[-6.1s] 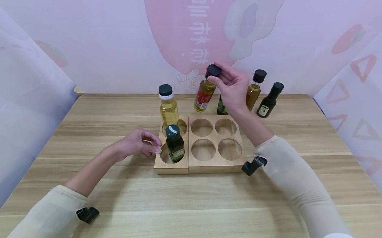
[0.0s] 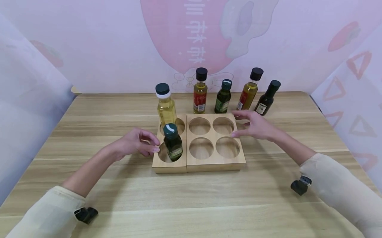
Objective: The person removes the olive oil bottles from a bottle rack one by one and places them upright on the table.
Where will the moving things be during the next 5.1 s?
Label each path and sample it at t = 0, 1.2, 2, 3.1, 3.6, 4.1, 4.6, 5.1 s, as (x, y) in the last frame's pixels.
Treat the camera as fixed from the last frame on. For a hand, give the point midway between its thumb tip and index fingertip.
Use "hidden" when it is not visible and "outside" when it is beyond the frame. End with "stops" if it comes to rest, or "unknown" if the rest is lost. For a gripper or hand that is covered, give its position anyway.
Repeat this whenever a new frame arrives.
left hand: (153, 148) (152, 148) (158, 134) (170, 132) (169, 132) (168, 130) (167, 130) (167, 127)

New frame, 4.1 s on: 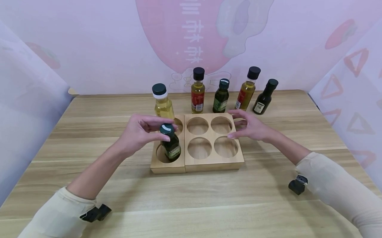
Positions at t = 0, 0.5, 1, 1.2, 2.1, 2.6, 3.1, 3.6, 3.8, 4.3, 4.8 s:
small dark green olive oil bottle: (171, 142) (169, 142) (168, 141) (167, 140) (164, 137) (160, 133) (151, 129) (140, 122) (139, 120) (136, 114) (138, 110)
left hand: (166, 130) (165, 130) (164, 127) (163, 126) (159, 121) (154, 115) (142, 109) (130, 100) (128, 98) (126, 93) (129, 90)

